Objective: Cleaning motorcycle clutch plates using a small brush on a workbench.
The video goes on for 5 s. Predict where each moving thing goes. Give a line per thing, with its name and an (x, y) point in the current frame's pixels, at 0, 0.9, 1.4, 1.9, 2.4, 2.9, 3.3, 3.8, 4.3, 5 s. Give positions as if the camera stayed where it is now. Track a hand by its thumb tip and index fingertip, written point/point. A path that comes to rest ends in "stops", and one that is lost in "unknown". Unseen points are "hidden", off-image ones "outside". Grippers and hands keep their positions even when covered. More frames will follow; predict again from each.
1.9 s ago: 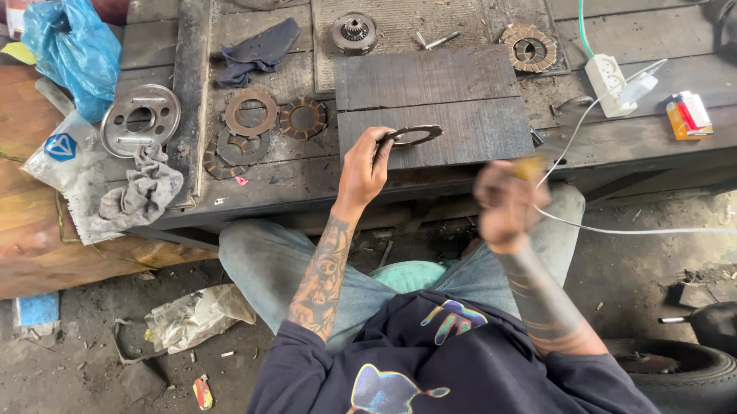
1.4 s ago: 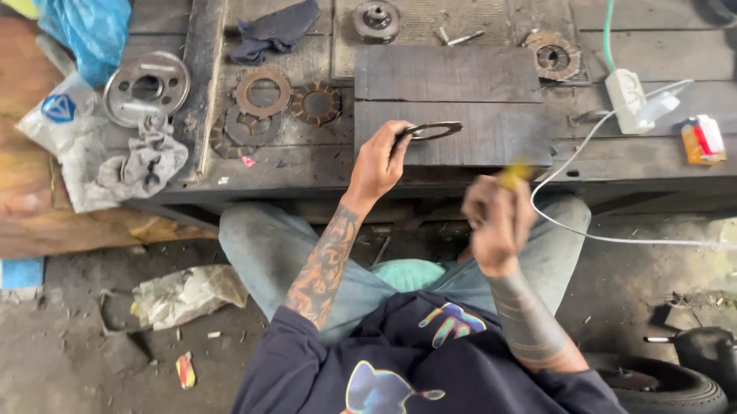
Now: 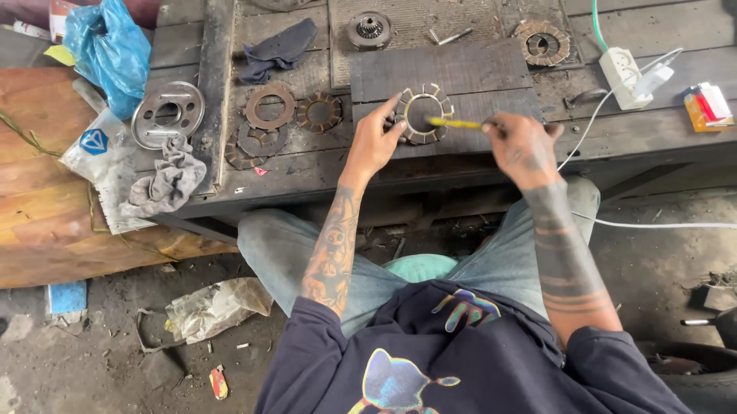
small yellow-handled brush: (463, 124) (519, 91) (481, 115) (466, 121) (469, 116) (480, 120) (469, 122) (470, 116) stops
left hand: (404, 121)/(399, 90) (403, 118)/(399, 91) (401, 116)/(406, 117) (399, 117)/(391, 92) (395, 114)/(396, 97) (432, 128)/(407, 96) (436, 138)/(409, 104) (435, 138)/(409, 104) (435, 139)/(410, 105) (437, 146)/(416, 107)
right hand: (486, 121)/(488, 123) (531, 102)/(537, 101) (500, 125)/(500, 123) (498, 117)/(503, 115) (489, 115)/(495, 117) (508, 127)/(498, 120) (499, 126)/(487, 123) (494, 122)/(486, 120) (492, 110)/(484, 112) (497, 110)/(491, 108)

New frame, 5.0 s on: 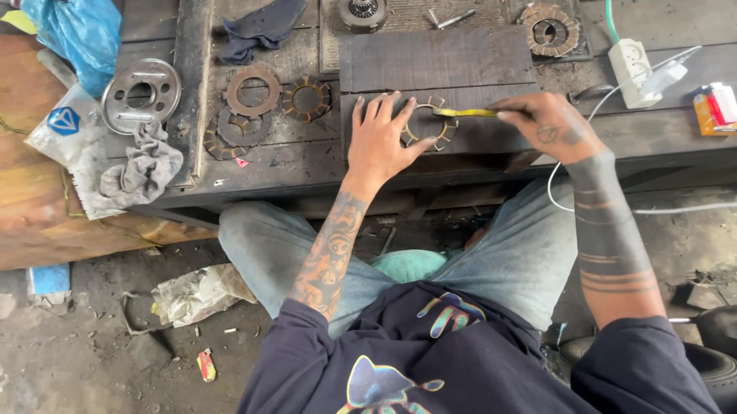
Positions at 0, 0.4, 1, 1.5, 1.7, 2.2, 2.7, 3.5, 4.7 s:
small yellow-handled brush: (470, 113) (475, 124) (464, 127) (490, 103) (476, 119) (463, 138) (466, 135) (457, 163) (467, 137)
left hand: (431, 147)/(411, 104) (433, 142)/(409, 104) (435, 148)/(399, 115) (428, 159)/(398, 122) (429, 159)/(397, 122) (426, 161)/(396, 122) (424, 159)/(399, 130) (424, 157)/(406, 127) (420, 163)/(411, 128)
right hand: (497, 112)/(491, 109) (498, 128)/(499, 122) (493, 117)/(498, 116) (509, 112)/(512, 112) (497, 120)/(500, 122) (489, 132)/(496, 130) (490, 133)/(492, 129) (474, 176)/(467, 160) (484, 156)/(479, 141)

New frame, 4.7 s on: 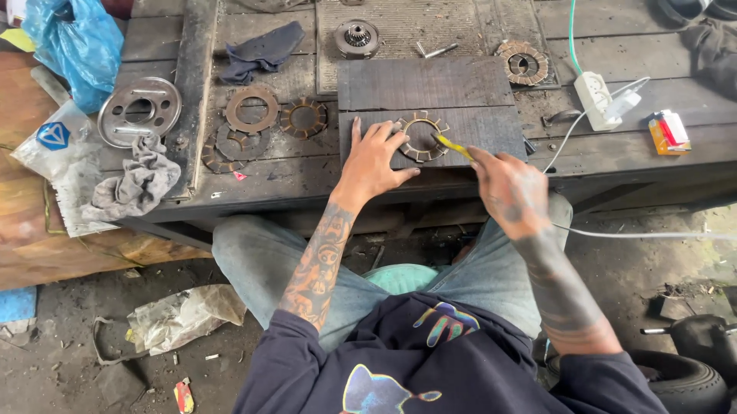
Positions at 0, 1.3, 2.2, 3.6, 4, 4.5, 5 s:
small yellow-handled brush: (459, 149) (428, 126) (433, 124) (431, 130) (436, 124) (430, 144) (449, 125)
left hand: (415, 175)/(406, 142) (417, 176)/(407, 145) (408, 159)/(409, 144) (415, 163)/(400, 110) (410, 159)/(400, 106) (421, 175)/(400, 107) (424, 175)/(400, 109)
right hand: (475, 166)/(470, 154) (445, 152)/(433, 133) (453, 147)/(441, 131) (450, 125)/(456, 128) (450, 121)/(457, 122) (447, 138)/(451, 146) (461, 121)/(469, 123)

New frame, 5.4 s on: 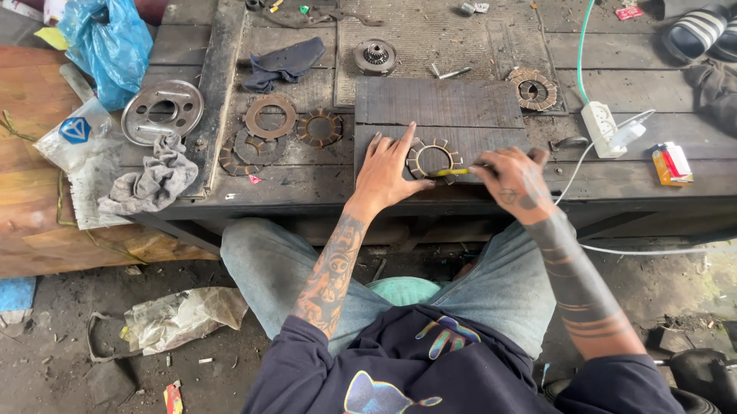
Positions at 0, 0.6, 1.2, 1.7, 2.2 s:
small yellow-handled brush: (461, 173) (446, 169) (507, 146) (474, 138) (495, 115)
left hand: (433, 190)/(413, 125) (433, 188)/(413, 126) (433, 187)/(422, 137) (433, 189)/(428, 154) (423, 165)/(423, 160)
right hand: (471, 167)/(478, 168) (462, 163)/(466, 164) (512, 150)/(518, 147) (485, 135)/(495, 135) (512, 115)/(508, 124)

